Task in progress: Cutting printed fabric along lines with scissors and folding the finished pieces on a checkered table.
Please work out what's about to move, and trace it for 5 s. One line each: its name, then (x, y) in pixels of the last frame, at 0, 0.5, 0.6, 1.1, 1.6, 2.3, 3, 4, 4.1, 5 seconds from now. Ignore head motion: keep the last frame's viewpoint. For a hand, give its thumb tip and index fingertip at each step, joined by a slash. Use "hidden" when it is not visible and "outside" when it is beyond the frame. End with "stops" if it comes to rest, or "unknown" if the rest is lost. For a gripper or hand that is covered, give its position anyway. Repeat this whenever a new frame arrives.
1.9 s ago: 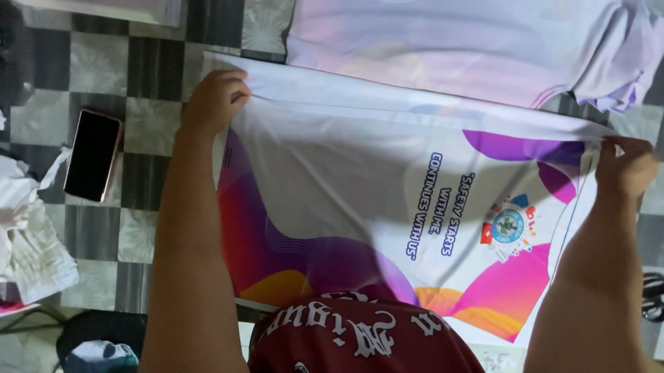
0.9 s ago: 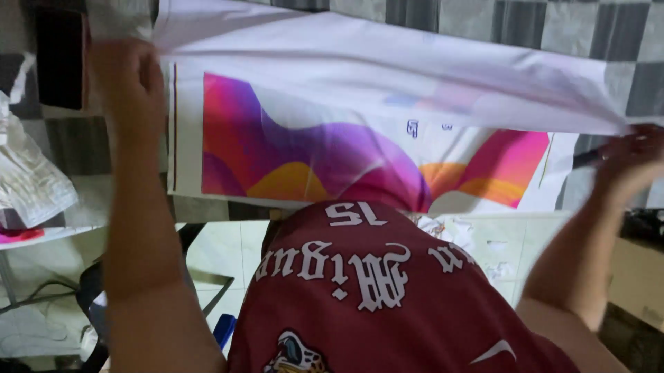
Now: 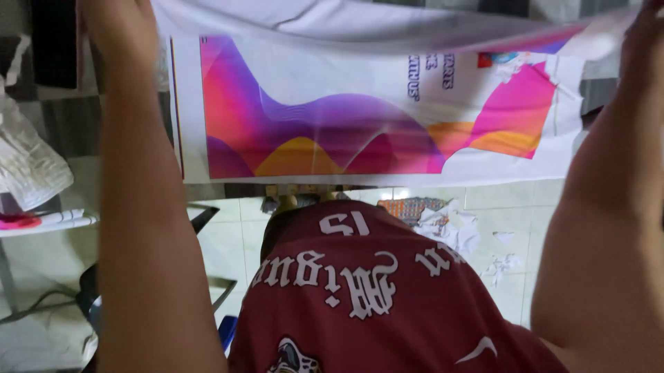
printed white fabric panel: (373, 88) (369, 90) (368, 90) (364, 92) (373, 106) (373, 109) (358, 109) (345, 119) (346, 117) (356, 111)

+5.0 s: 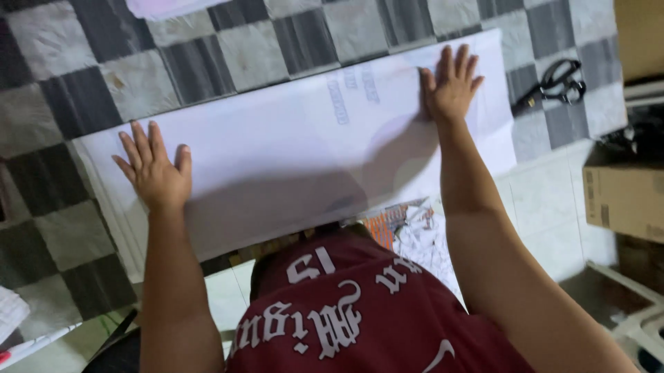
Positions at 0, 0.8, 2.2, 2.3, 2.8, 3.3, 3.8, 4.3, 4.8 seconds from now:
printed white fabric panel: (301, 150) (326, 97) (326, 97) (326, 97) (327, 115) (324, 117) (326, 117) (322, 113) (320, 111)
black scissors: (547, 88) (547, 88) (414, 231) (344, 248) (231, 273) (209, 253) (220, 248) (194, 234) (196, 228)
left hand: (185, 149)/(152, 124) (191, 91)/(152, 59) (157, 226)/(145, 207) (156, 234)/(145, 216) (146, 225)/(140, 227) (132, 228)/(129, 234) (133, 226)/(131, 229) (128, 230)/(123, 236) (129, 229)/(126, 234)
right hand: (423, 69)/(449, 47) (526, 15)/outside (416, 267)/(406, 242) (333, 294)/(335, 261) (196, 325)/(215, 316) (172, 301)/(190, 296) (189, 292)/(202, 290) (151, 278)/(172, 278) (153, 270)/(180, 275)

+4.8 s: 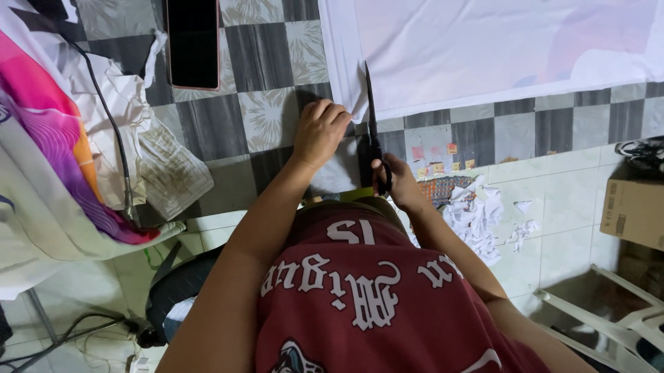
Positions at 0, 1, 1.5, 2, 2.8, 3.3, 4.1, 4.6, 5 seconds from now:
printed white fabric panel: (496, 50) (495, 28) (494, 25) (493, 25) (493, 25) (500, 23) (511, 30) stops
black scissors: (375, 137) (376, 100) (370, 79) (367, 77) (363, 48) (359, 19) (363, 24) (441, 129) (597, 237)
white fabric offcut strip: hidden hidden hidden hidden (339, 38) (337, 37) (339, 44) (360, 130) (520, 231)
left hand: (349, 115)/(346, 120) (348, 115)/(347, 115) (348, 112)/(344, 114) (349, 112)/(344, 113) (348, 112)/(345, 112) (348, 113)/(344, 113) (350, 115)/(343, 120) (406, 178)/(411, 176) (410, 137)/(422, 129)
right hand: (371, 159)/(375, 173) (370, 126)/(373, 140) (373, 106)/(366, 127) (364, 106)/(367, 125) (360, 78)/(365, 100) (357, 46)/(358, 76) (354, 49)/(362, 70) (402, 183)/(414, 168) (562, 262)/(575, 258)

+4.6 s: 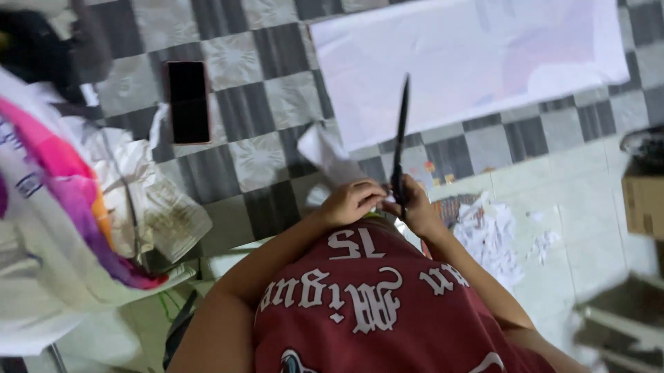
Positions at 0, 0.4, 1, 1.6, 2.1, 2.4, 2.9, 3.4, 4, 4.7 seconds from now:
black scissors: (399, 150) (585, 236) (598, 152) (612, 111) (610, 115) (617, 100) (616, 100) (624, 79) (629, 74) (624, 62)
white fabric offcut strip: (332, 161) (517, 239) hidden hidden hidden hidden hidden hidden hidden hidden
left hand: (379, 198)/(384, 195) (378, 161)/(388, 152) (421, 94)/(394, 70) (411, 102)/(391, 78) (412, 99)/(394, 76) (414, 99)/(393, 76) (415, 97)/(392, 75) (413, 98)/(397, 74) (429, 118)/(411, 106) (428, 118)/(412, 105)
right hand: (379, 203)/(389, 188) (564, 265)/(577, 260) (594, 169)/(588, 176) (612, 125)/(600, 138) (609, 132)/(606, 144) (620, 114)/(609, 130) (613, 116)/(614, 127) (627, 90)/(615, 110) (632, 89)/(622, 106) (620, 80)/(623, 90)

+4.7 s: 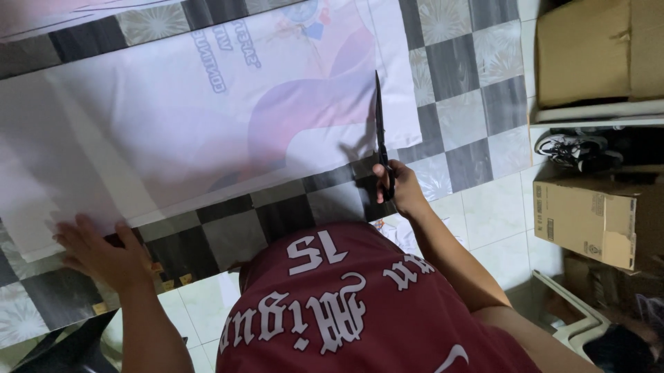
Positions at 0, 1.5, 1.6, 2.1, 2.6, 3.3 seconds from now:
black scissors: (382, 142) (382, 90) (381, 80) (384, 74) (380, 57) (411, 90)
left hand: (117, 223)/(76, 215) (119, 222)/(78, 212) (120, 221)/(79, 213) (121, 222)/(80, 215) (119, 225)/(78, 217) (117, 241)/(77, 229)
right hand: (373, 167)/(383, 175) (378, 109)/(380, 127) (377, 98)/(377, 124) (383, 95)/(383, 117) (379, 66)/(379, 95) (417, 108)/(423, 124)

